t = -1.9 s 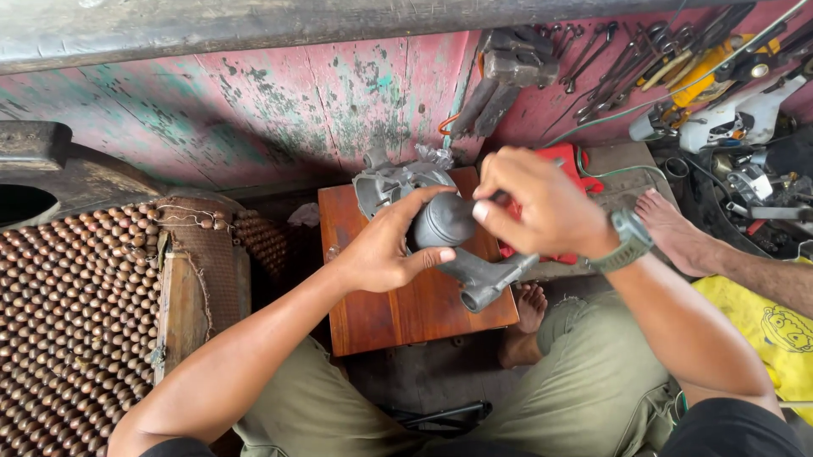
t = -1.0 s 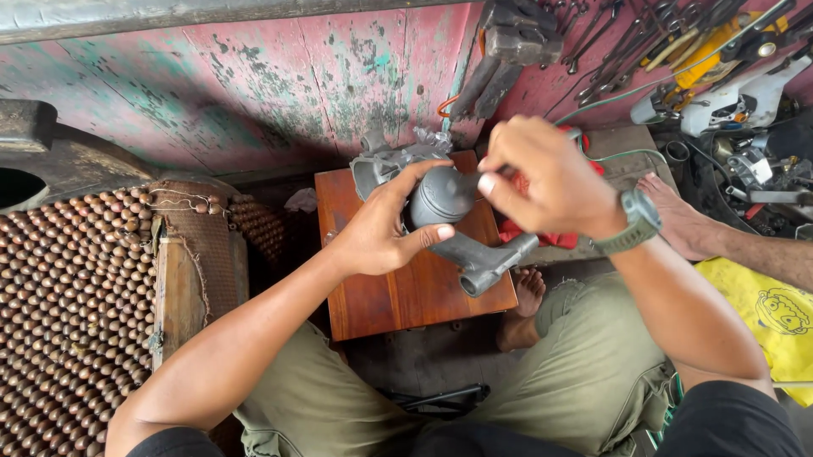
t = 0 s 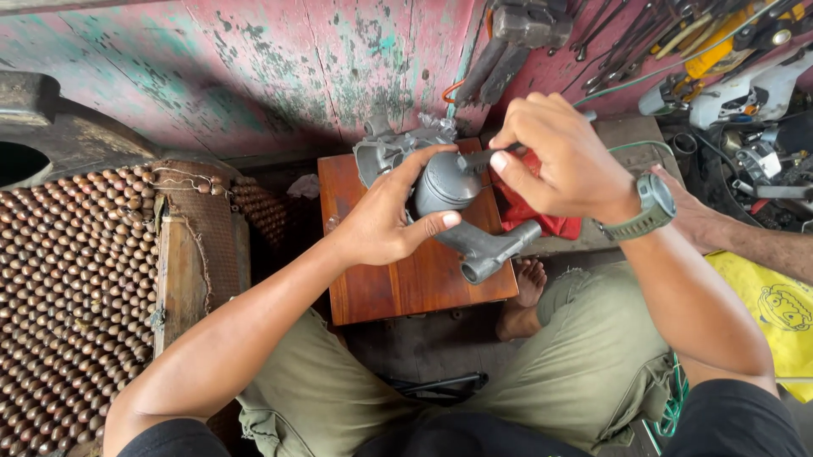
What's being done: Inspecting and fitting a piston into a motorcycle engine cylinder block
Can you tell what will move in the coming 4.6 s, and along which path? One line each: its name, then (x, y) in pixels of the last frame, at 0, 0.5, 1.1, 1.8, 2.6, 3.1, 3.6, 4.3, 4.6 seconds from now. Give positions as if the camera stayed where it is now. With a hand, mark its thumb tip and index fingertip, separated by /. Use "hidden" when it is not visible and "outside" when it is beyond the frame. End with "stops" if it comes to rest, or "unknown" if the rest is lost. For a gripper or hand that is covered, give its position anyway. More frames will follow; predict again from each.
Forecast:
flat metal file: (525, 141) (513, 159) (521, 153) (524, 147) (516, 134) (526, 136) (533, 129) (518, 142) (513, 139)
left hand: (453, 217)/(452, 145) (454, 213)/(452, 138) (459, 201)/(455, 128) (458, 207)/(454, 132) (458, 212)/(455, 133) (448, 202)/(446, 124) (449, 209)/(457, 127) (451, 217)/(462, 143) (449, 216)/(460, 143)
right hand: (493, 156)/(501, 150) (480, 188)/(477, 181) (489, 176)/(466, 169) (488, 160)/(471, 149) (478, 172)/(464, 165) (487, 165)/(468, 152) (494, 151)/(474, 135) (479, 185)/(459, 177) (476, 184)/(461, 181)

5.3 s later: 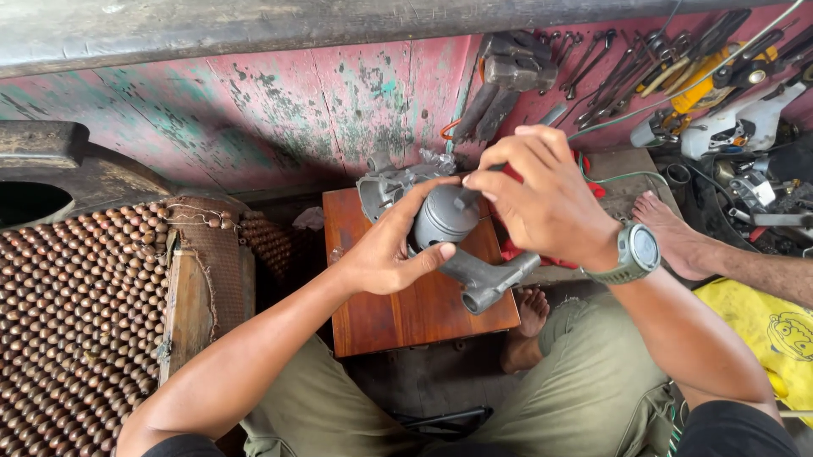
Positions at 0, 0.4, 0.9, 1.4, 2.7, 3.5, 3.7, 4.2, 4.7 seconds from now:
flat metal file: (511, 155) (502, 169) (516, 153) (508, 162) (511, 149) (500, 158) (503, 158) (516, 140) (505, 159)
right hand: (481, 185)/(472, 184) (474, 213)/(460, 216) (485, 188)/(474, 190) (476, 195)/(465, 198) (479, 181)/(470, 185) (472, 196)/(460, 200) (469, 208)/(456, 214) (490, 169)/(479, 172) (471, 208)/(459, 211)

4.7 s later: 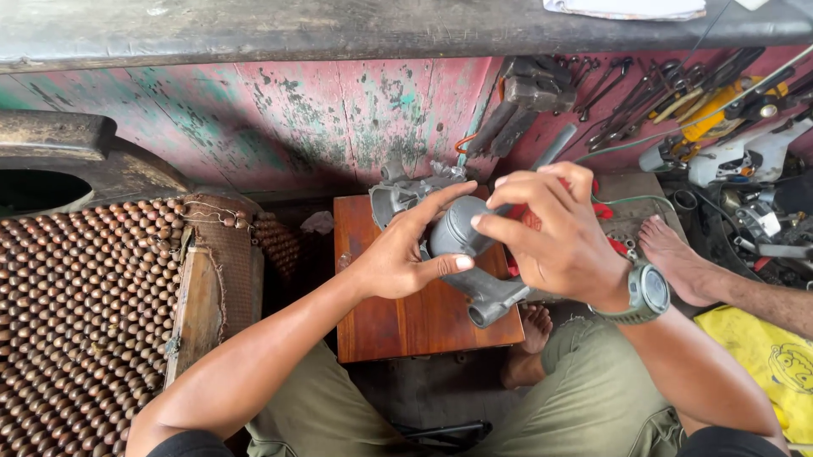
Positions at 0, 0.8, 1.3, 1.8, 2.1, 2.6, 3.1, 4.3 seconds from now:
flat metal file: (530, 179) (543, 166) (528, 180) (535, 177) (537, 173) (530, 173) (526, 183) (530, 182)
right hand: (493, 224)/(481, 227) (509, 195)/(498, 197) (500, 212)/(486, 214) (502, 213)/(487, 215) (506, 206)/(488, 205) (504, 204)/(489, 205) (499, 219)/(485, 219) (501, 218)/(483, 216)

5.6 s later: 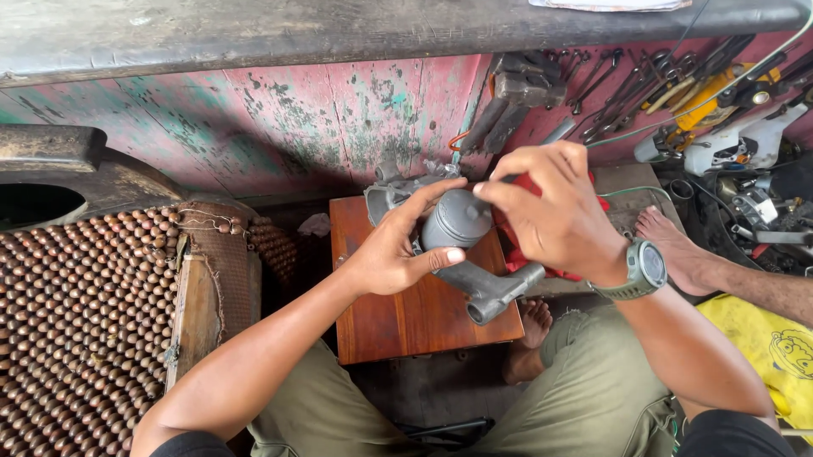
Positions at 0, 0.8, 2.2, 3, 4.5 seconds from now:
flat metal file: (526, 164) (517, 181) (528, 165) stops
right hand: (496, 193)/(481, 193) (486, 223)/(472, 225) (501, 192)/(482, 194) (498, 198)/(481, 201) (499, 202)/(484, 205)

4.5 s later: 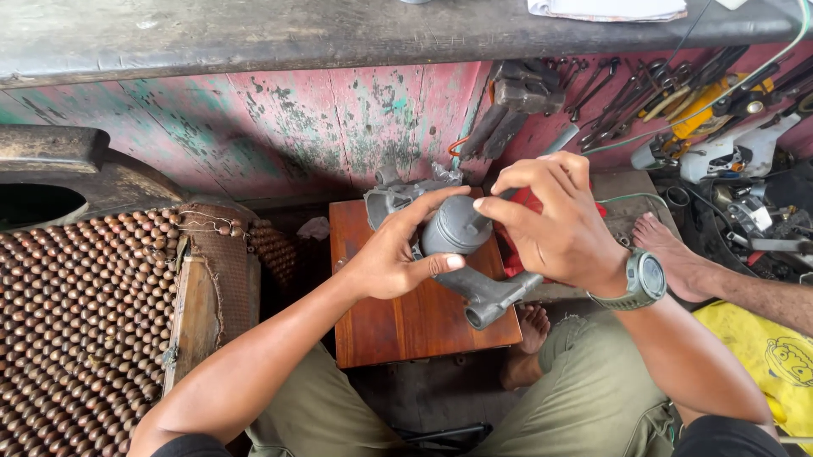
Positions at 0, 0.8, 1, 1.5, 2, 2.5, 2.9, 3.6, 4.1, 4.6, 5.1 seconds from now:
flat metal file: (525, 174) (522, 183) (525, 182) (534, 161) (525, 180) (533, 178) (528, 180) (534, 164) (526, 180) (540, 156) (531, 176)
right hand: (499, 206)/(484, 210) (489, 225)/(473, 230) (494, 220)/(473, 225) (506, 191)/(487, 191) (494, 217)/(472, 219) (498, 214)/(479, 214) (505, 216)/(475, 218) (519, 194)/(489, 192) (497, 230)/(476, 216) (511, 195)/(494, 183) (502, 230)/(481, 223)

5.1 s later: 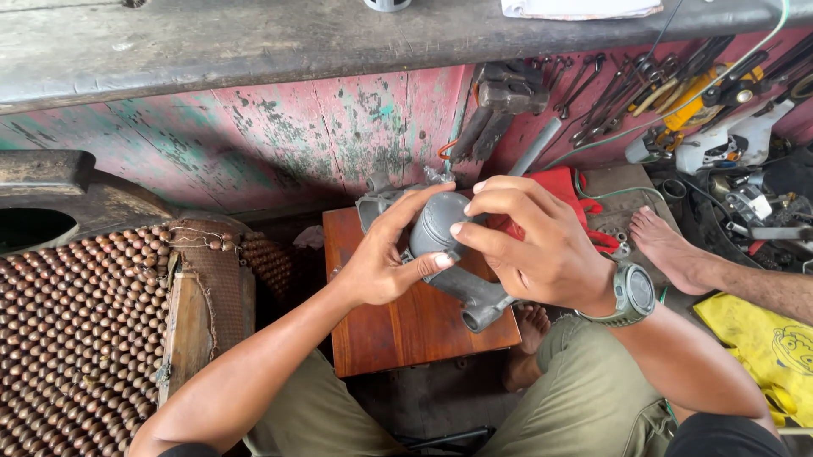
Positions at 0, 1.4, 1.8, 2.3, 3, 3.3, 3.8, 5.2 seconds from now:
flat metal file: (509, 179) (503, 186) (513, 166) (503, 184) (520, 152) (528, 151) (503, 179) (508, 181)
left hand: (450, 259)/(451, 189) (439, 240)/(436, 172) (458, 263)/(442, 185) (449, 247)/(441, 189) (459, 254)/(449, 188) (462, 259)/(454, 187) (446, 253)/(445, 182) (441, 257)/(436, 192)
right hand: (484, 235)/(462, 229) (475, 244)/(454, 237) (477, 217)/(456, 206) (471, 234)/(453, 222) (484, 201)/(466, 191) (494, 194)/(475, 184) (464, 241)/(448, 227) (466, 242)/(450, 226)

